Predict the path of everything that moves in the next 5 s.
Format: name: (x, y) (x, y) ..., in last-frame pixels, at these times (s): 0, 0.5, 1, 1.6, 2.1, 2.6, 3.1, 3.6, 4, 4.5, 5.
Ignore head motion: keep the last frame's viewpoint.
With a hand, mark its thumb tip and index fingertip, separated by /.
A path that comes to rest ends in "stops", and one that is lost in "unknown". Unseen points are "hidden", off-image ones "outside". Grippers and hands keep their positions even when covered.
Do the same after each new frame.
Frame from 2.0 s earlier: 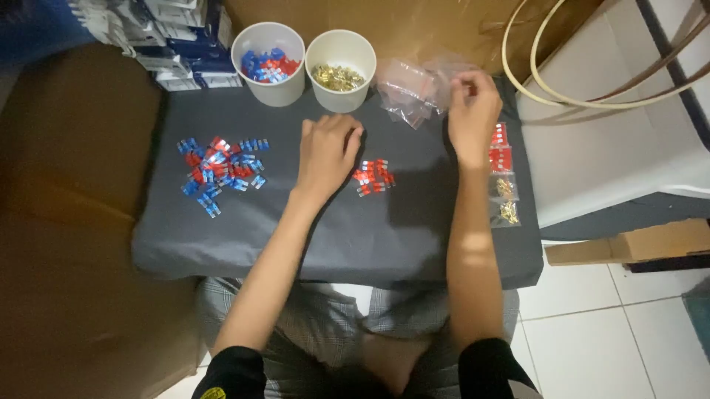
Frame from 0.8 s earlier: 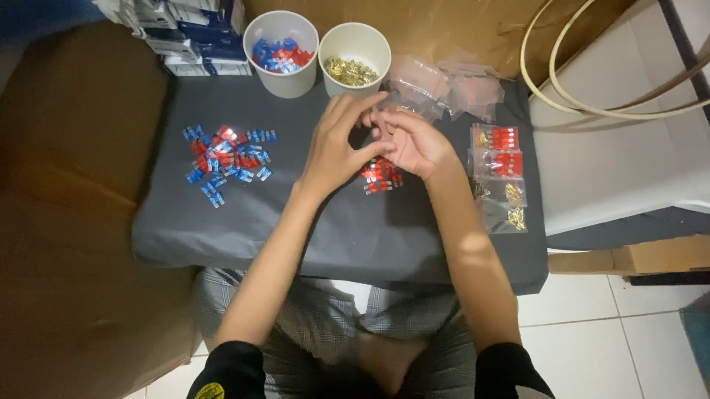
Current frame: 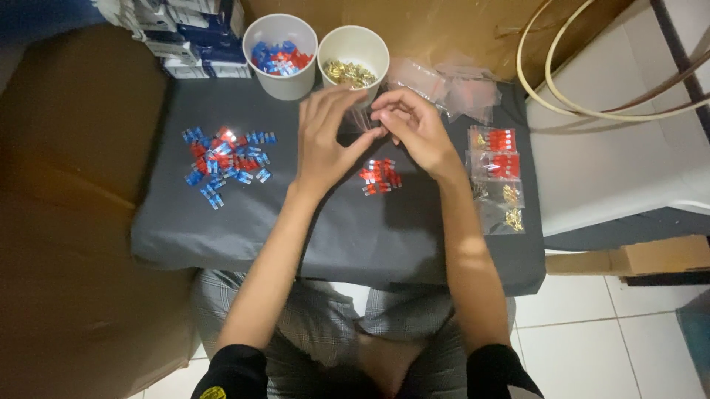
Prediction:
small clear zip bag: (362, 120) (368, 129) (374, 126) (383, 139) (380, 150) (373, 149) (376, 151) (371, 145) (375, 140) (378, 140) (355, 125)
left hand: (380, 129)/(365, 93) (379, 143)/(381, 109) (392, 144)/(382, 107) (401, 159)/(396, 123) (403, 163)/(400, 131) (398, 162)/(397, 124) (397, 166)/(399, 136) (394, 161)/(390, 134) (394, 160)/(391, 127) (393, 161)/(393, 125) (363, 112)/(377, 108)
right hand: (382, 113)/(375, 100) (374, 135)/(373, 122) (380, 134)/(383, 114) (376, 138)/(378, 127) (375, 144)/(366, 128) (376, 140)/(367, 120) (378, 143)/(374, 104) (373, 141)/(375, 104) (387, 138)/(383, 111) (393, 138)/(384, 108) (399, 116)/(395, 112)

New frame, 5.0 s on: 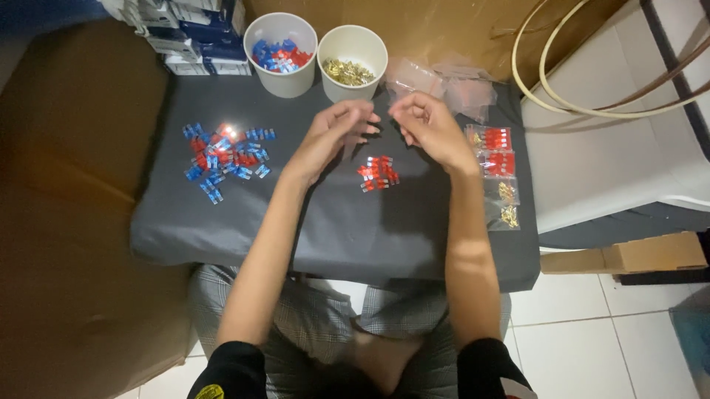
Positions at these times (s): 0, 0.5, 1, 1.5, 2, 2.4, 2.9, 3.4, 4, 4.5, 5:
small clear zip bag: (353, 122) (339, 114) (338, 114) (352, 125) (357, 140) (357, 138) (358, 128) (347, 112) (370, 87) (382, 97) (380, 93)
red blade fuse: (385, 163) (386, 163) (384, 167) (394, 98) (370, 126) (363, 132) (355, 141) (350, 127) (370, 108) (377, 111) (384, 114)
left hand: (360, 108)/(374, 106) (324, 91)/(359, 100) (324, 92)/(360, 102) (346, 105)/(377, 116) (362, 117)/(379, 130) (366, 118)/(371, 137) (352, 111)/(381, 112) (326, 100)/(361, 80) (360, 107)/(360, 108) (368, 113)/(366, 115) (367, 117)/(367, 118)
right hand: (396, 113)/(392, 110) (389, 165)/(388, 153) (386, 171)/(385, 165) (395, 97)/(392, 85) (376, 121)/(371, 113) (377, 126)/(363, 96) (378, 119)/(372, 104) (354, 130)/(351, 126) (371, 114)/(372, 107) (374, 119)/(379, 107) (374, 124)/(378, 109)

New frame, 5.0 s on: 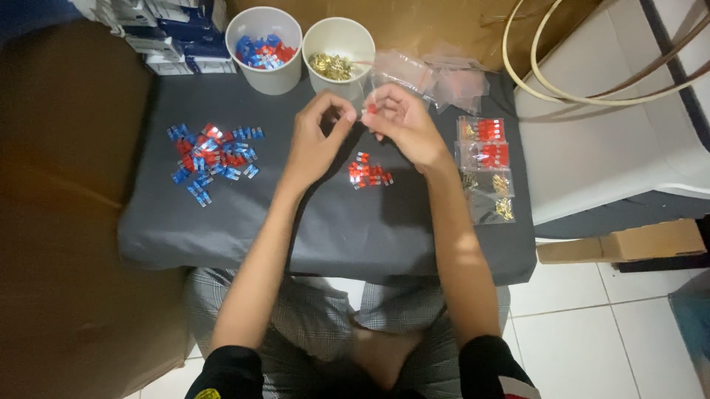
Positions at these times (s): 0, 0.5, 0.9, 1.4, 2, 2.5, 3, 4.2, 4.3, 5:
small clear zip bag: (367, 86) (375, 75) (372, 89) (374, 86) (380, 102) (380, 103) (378, 104) (364, 110) (365, 111) (369, 107)
red blade fuse: (372, 109) (373, 97) (369, 110) (367, 114) (357, 117) (357, 109) (357, 108) (343, 118) (344, 122) (350, 118)
left hand: (355, 112)/(354, 113) (363, 117)/(357, 107) (358, 115)/(356, 114) (361, 116)/(358, 114) (352, 108)/(351, 114) (358, 112)/(355, 107) (351, 107)/(353, 109) (353, 123)/(352, 126) (355, 126)/(354, 129) (358, 118)/(360, 124)
right hand: (362, 119)/(367, 103) (368, 106)/(369, 103) (367, 109)/(367, 101) (370, 108)/(370, 103) (360, 118)/(365, 102) (362, 116)/(367, 110) (365, 107)/(370, 103) (372, 98)/(379, 92) (374, 96)/(381, 93) (381, 89)/(387, 85)

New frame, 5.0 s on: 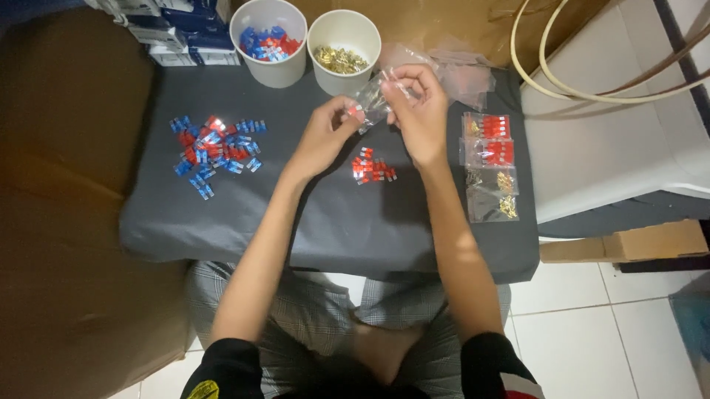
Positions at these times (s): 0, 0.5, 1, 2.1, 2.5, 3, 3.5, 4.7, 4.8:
small clear zip bag: (373, 101) (367, 87) (366, 100) (353, 129) (331, 107) (331, 105) (330, 106) (340, 125) (341, 128)
red blade fuse: (354, 112) (345, 103) (350, 112) (348, 147) (334, 134) (335, 134) (335, 132) (331, 144) (332, 147)
left hand: (361, 112)/(364, 118) (357, 106)/(358, 117) (369, 113)/(368, 116) (325, 90)/(376, 90) (303, 81)/(358, 79) (294, 81)/(346, 69) (296, 82)/(349, 71) (325, 89)/(372, 107) (332, 92)/(371, 115)
right hand: (385, 83)/(392, 79) (366, 99)/(371, 91) (378, 89)/(373, 86) (358, 100)/(355, 113) (348, 126)/(345, 121) (342, 128)/(344, 128) (341, 122)/(342, 128) (365, 100)/(356, 95) (362, 105)/(357, 107)

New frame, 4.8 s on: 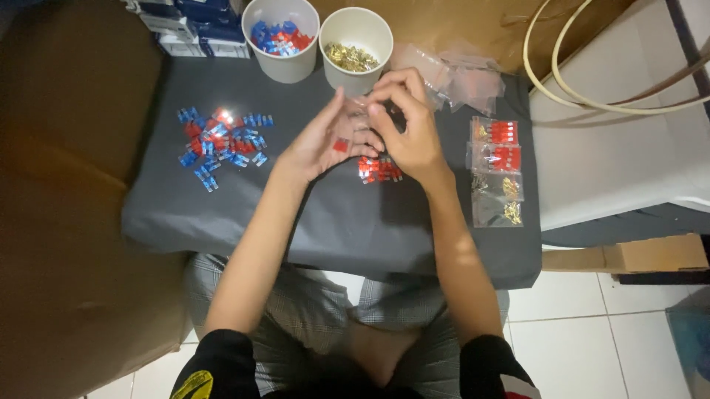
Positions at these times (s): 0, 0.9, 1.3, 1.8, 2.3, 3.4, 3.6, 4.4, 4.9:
small clear zip bag: (351, 125) (392, 109) (386, 103) (382, 97) (380, 94) (382, 104) (371, 126) (355, 130) (317, 105)
red blade fuse: (341, 144) (374, 120) (363, 105) (359, 100) (356, 94) (364, 119) (359, 143) (347, 150) (328, 124)
left hand: (344, 89)/(381, 113) (384, 126)/(382, 130) (373, 112)/(368, 120) (368, 110)/(366, 119) (360, 103)/(362, 113) (362, 108)/(367, 96) (356, 96)/(374, 107) (347, 92)/(387, 114) (274, 98)/(325, 80)
right hand: (374, 103)/(368, 105) (412, 77)/(412, 95) (394, 85)/(406, 100) (390, 90)/(399, 90) (386, 93)/(401, 97) (387, 88)/(391, 112) (382, 96)/(387, 126) (367, 108)/(367, 110) (396, 84)/(384, 88)

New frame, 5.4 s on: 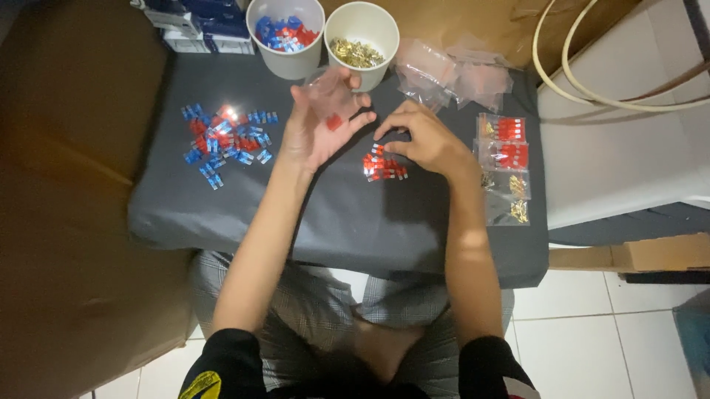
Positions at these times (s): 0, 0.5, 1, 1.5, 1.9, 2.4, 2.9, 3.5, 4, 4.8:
small clear zip bag: (328, 100) (316, 99) (345, 117) (362, 130) (360, 127) (350, 106) (376, 88) (388, 78) (391, 78) (386, 93)
red blade fuse: (334, 122) (321, 120) (334, 137) (347, 150) (345, 148) (339, 129) (365, 109) (370, 102) (375, 95) (370, 109)
red blade fuse: (377, 150) (378, 150) (400, 76) (377, 104) (359, 145) (352, 123) (382, 105) (384, 102) (385, 100) (384, 116)
left hand: (295, 89)/(348, 74) (277, 77)/(336, 74) (320, 74)/(374, 98) (353, 92)/(396, 126) (352, 90)/(394, 121) (318, 68)/(376, 80) (363, 85)/(377, 75) (375, 97)/(370, 95) (372, 96)/(374, 90) (383, 114)/(381, 101)
right hand: (385, 149)/(375, 138) (387, 152)/(377, 145) (403, 77)/(417, 54) (385, 98)/(382, 95) (380, 99)/(372, 98) (376, 111)/(377, 102) (370, 109)/(374, 100) (379, 99)/(382, 93) (389, 89)/(392, 87) (391, 86)/(393, 78)

